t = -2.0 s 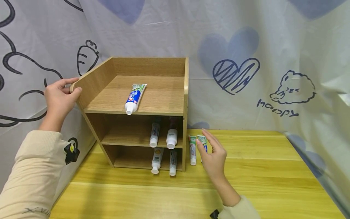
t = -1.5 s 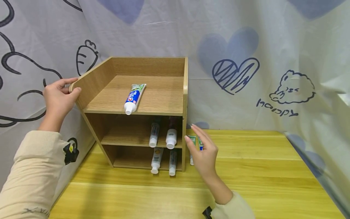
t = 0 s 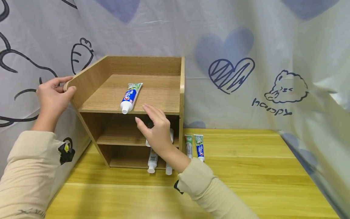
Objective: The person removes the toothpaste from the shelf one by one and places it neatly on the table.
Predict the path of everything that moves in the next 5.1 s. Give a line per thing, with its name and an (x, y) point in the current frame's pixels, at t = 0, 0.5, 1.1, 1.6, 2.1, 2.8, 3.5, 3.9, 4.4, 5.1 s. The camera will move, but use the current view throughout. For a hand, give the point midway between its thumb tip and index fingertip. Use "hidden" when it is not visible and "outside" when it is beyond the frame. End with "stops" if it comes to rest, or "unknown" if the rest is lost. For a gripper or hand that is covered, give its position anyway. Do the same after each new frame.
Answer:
blue and green Crest toothpaste tube: (130, 97) (130, 97) (131, 94) (131, 94) (130, 95) (130, 96) (134, 97) (136, 95) (140, 83) (159, 74)
right hand: (140, 112) (127, 108) (124, 107) (125, 105) (127, 107) (133, 104) (140, 99) (143, 95) (149, 84) (168, 77)

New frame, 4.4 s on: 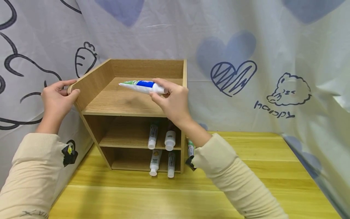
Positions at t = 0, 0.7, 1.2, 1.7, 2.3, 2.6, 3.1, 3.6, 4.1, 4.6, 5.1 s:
blue and green Crest toothpaste tube: (143, 86) (161, 78) (178, 76) (196, 80) (209, 85) (213, 91) (222, 104) (223, 118) (225, 127) (226, 134) (226, 140)
right hand: (152, 87) (171, 80) (186, 80) (202, 84) (214, 89) (218, 95) (226, 108) (226, 122) (227, 131) (228, 138) (228, 143)

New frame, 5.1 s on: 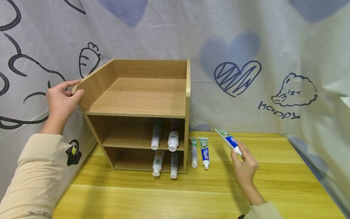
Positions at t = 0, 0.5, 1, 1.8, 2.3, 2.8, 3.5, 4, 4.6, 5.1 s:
blue and green Crest toothpaste tube: (230, 141) (227, 147) (222, 152) (221, 152) (220, 153) stops
right hand: (232, 144) (228, 149) (223, 152) (220, 152) (218, 153) (216, 155) (215, 157) (219, 150) (216, 144) (211, 144)

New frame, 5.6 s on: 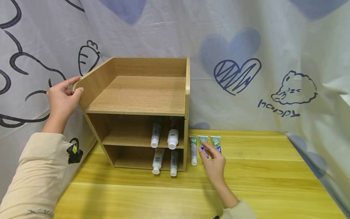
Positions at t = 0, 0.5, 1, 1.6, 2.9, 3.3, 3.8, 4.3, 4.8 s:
maroon and white toothpaste tube: (173, 133) (173, 133) (173, 133) (173, 133) (173, 135) (174, 137) (174, 139) stops
right hand: (198, 144) (186, 146) (176, 145) (168, 142) (170, 144) (172, 147) (175, 149) (180, 150) (183, 152)

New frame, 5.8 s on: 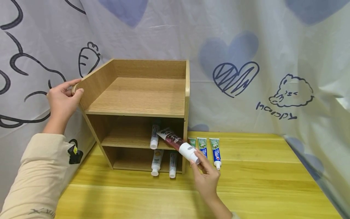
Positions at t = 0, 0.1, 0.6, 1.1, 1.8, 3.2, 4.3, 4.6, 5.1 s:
maroon and white toothpaste tube: (180, 145) (182, 145) (183, 146) (187, 146) (193, 160) (224, 157) (236, 148) stops
right hand: (191, 154) (193, 153) (200, 149) (207, 146) (210, 151) (234, 151) (246, 146) (246, 145) (243, 144)

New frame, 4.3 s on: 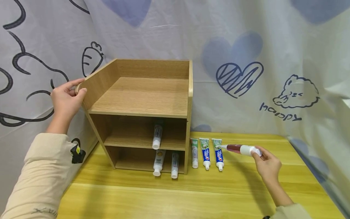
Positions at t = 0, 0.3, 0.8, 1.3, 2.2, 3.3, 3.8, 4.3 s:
maroon and white toothpaste tube: (240, 149) (242, 148) (240, 147) (238, 148) (234, 152) stops
right hand: (249, 147) (250, 146) (246, 145) (241, 149) (236, 157) (233, 158) (230, 153) (224, 153)

